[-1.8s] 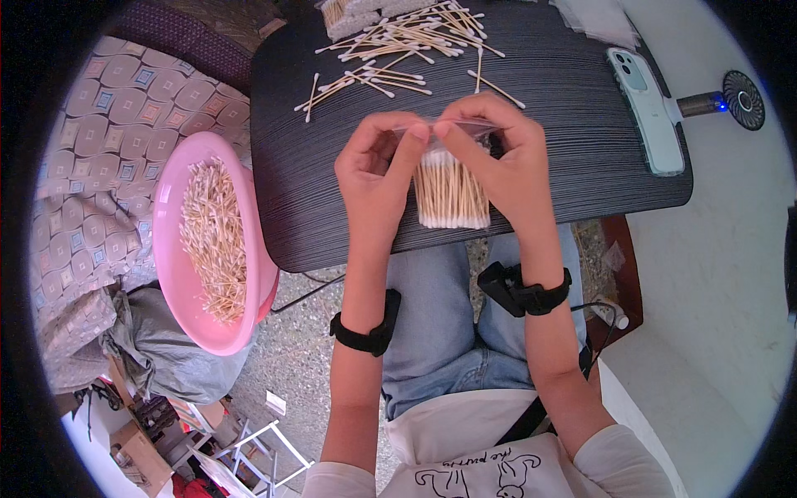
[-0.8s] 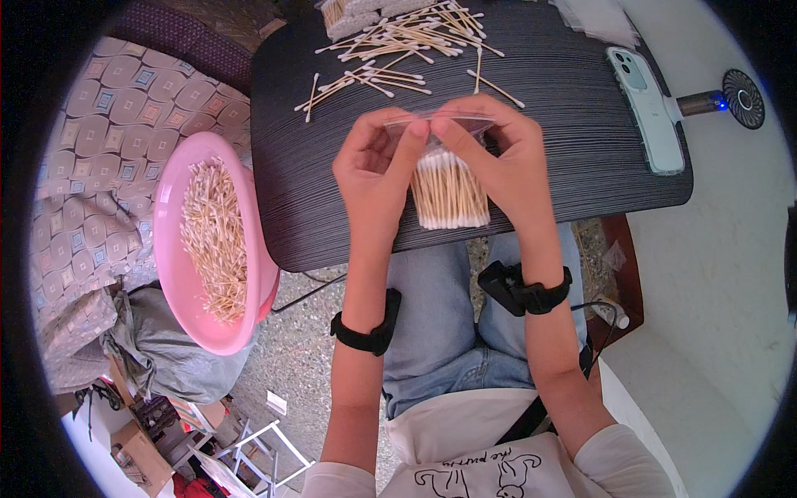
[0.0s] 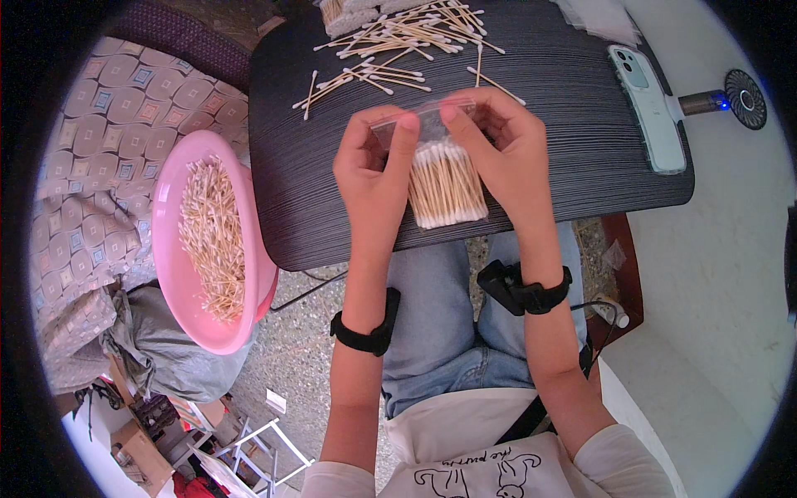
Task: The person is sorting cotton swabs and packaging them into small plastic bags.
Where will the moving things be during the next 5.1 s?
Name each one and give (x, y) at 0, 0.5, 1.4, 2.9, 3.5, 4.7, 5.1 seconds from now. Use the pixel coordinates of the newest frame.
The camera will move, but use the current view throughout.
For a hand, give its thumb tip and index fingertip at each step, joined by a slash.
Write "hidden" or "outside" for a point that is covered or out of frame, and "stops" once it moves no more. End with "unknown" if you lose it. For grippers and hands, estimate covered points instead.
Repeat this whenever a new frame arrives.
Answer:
clear zip bag filled with cotton swabs: (443, 176) (442, 169) (430, 136) (440, 142) (410, 137) outside outside
left hand: (415, 120)/(406, 115) (394, 116)/(395, 120) (429, 135)/(414, 97) (423, 131)/(417, 113) (366, 119)/(376, 111) (403, 121)/(408, 108) (417, 129)/(427, 121)
right hand: (440, 116)/(442, 107) (460, 103)/(457, 108) (433, 133)/(435, 94) (449, 113)/(455, 107) (425, 135)/(443, 87) outside outside

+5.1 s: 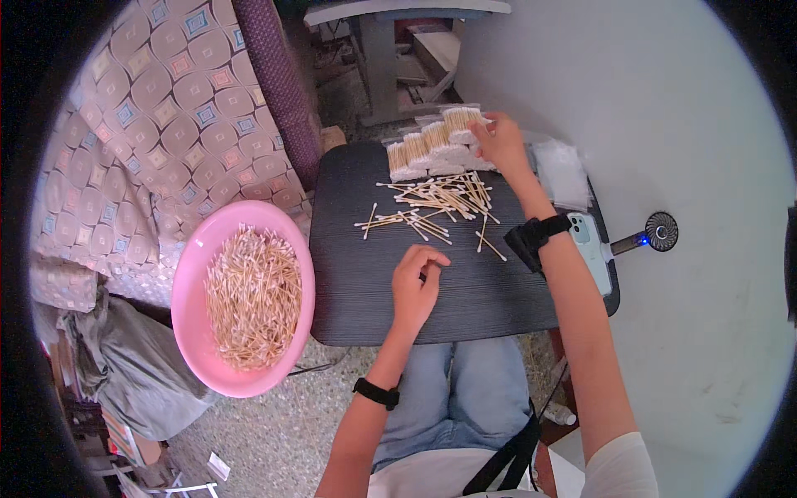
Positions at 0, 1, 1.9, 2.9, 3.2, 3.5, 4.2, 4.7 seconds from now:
clear zip bag filled with cotton swabs: (462, 123) (431, 240) (455, 273) (456, 258) (452, 266) (462, 256) stops
left hand: (434, 265)/(443, 261) (425, 256)/(420, 236) (450, 269)/(453, 250) (449, 263)/(443, 234) (453, 267)/(442, 242) (447, 259)/(434, 241) (448, 264)/(447, 254) (451, 265)/(446, 252)
right hand: (466, 121)/(484, 119) (451, 292)/(446, 264) (454, 274)/(453, 256) (462, 264)/(457, 242) (455, 269)/(455, 253) (458, 264)/(471, 245) (460, 263)/(474, 239) (455, 262)/(469, 244)

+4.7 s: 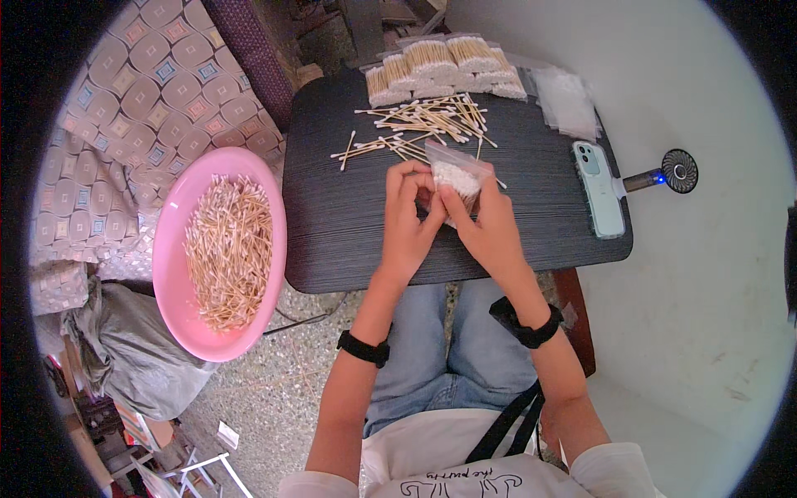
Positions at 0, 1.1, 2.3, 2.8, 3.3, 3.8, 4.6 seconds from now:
clear zip bag filled with cotton swabs: (457, 182) (464, 189) (439, 204) (434, 197) (472, 56) (448, 40) (459, 46)
left hand: (442, 194)/(435, 180) (458, 202)/(448, 170) (438, 197)/(442, 177) (387, 169)/(424, 158) (420, 174)/(442, 172) (438, 185)/(451, 174) (429, 187)/(443, 181)
right hand: (446, 189)/(462, 170) (463, 171)/(459, 172) (442, 201)/(447, 170) (448, 206)/(449, 192) (488, 65)/(490, 69) (467, 39)/(472, 26) (553, 121)/(554, 119)

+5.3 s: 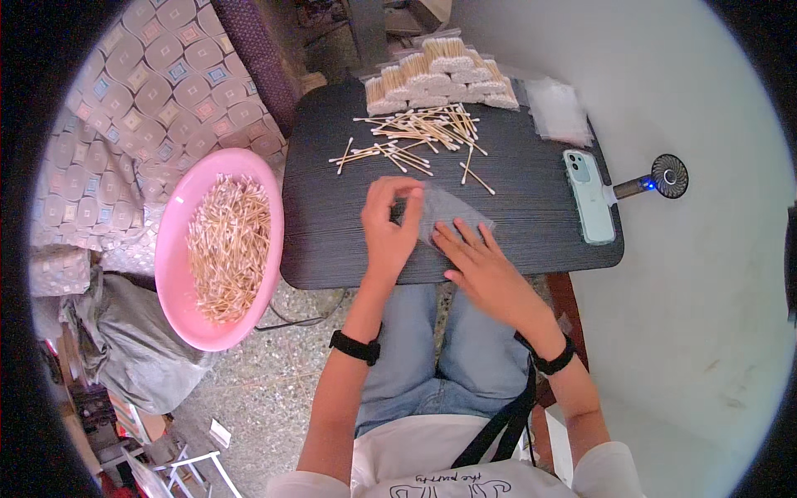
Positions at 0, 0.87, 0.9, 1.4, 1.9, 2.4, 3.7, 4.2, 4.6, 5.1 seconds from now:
empty clear zip bag: (451, 217) (456, 231) (463, 231) (453, 231) (439, 228) stops
left hand: (414, 189)/(415, 185) (416, 194)/(419, 193) (425, 191)/(429, 191) (425, 191)/(432, 192) (491, 359)/(492, 353) (499, 346)/(502, 345) (471, 412)/(480, 425) outside outside (469, 423)/(477, 453)
right hand: (454, 268)/(437, 236) (541, 481)/(527, 444) (566, 458)/(552, 425) (501, 223)/(496, 201) (497, 205)/(493, 192) (499, 205)/(495, 193) (497, 205)/(493, 194) (495, 205)/(491, 194) (494, 206)/(490, 195) (500, 205)/(496, 192)

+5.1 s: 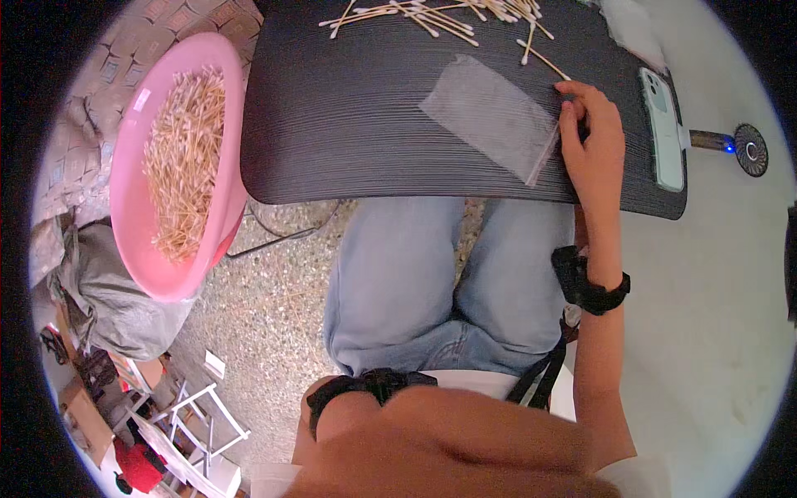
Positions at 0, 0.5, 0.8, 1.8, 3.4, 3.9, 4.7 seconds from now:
left hand: (531, 461)/(529, 494) (576, 468)/(579, 489) outside outside unknown

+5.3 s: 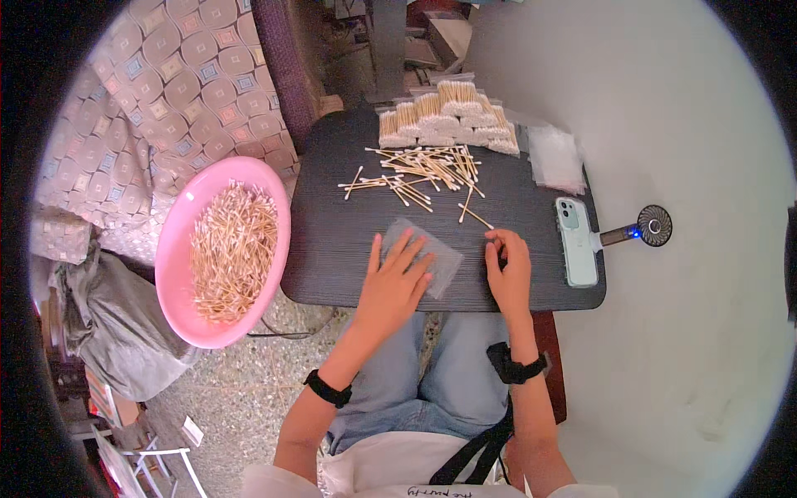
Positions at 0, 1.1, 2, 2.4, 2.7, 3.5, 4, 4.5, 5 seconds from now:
empty clear zip bag: (421, 258) (388, 246) (396, 246) (391, 247) (384, 246) (380, 244) (378, 239) (352, 230) (352, 230)
pile of loose cotton swabs: (432, 166) (432, 166) (432, 166) (432, 166) (432, 166) (427, 170) (434, 176) (448, 211) (450, 210)
single wooden cotton swab: (476, 217) (476, 217) (469, 219) (462, 228) (459, 228) hidden hidden hidden hidden
left hand: (427, 276)/(430, 253) (370, 244)/(353, 215) (379, 251)/(364, 223) (373, 250)/(359, 223) (365, 250)/(362, 220) (394, 240)/(387, 209) (383, 239)/(385, 218) (432, 239)/(430, 201) (454, 246)/(452, 206)
right hand: (490, 245)/(488, 237) (488, 240)/(494, 219) (483, 246)/(475, 229) (482, 248)/(474, 231) (478, 244)/(469, 231) (416, 228)/(420, 180) (436, 206)/(418, 179) (471, 239)/(462, 205) (462, 236)/(466, 204)

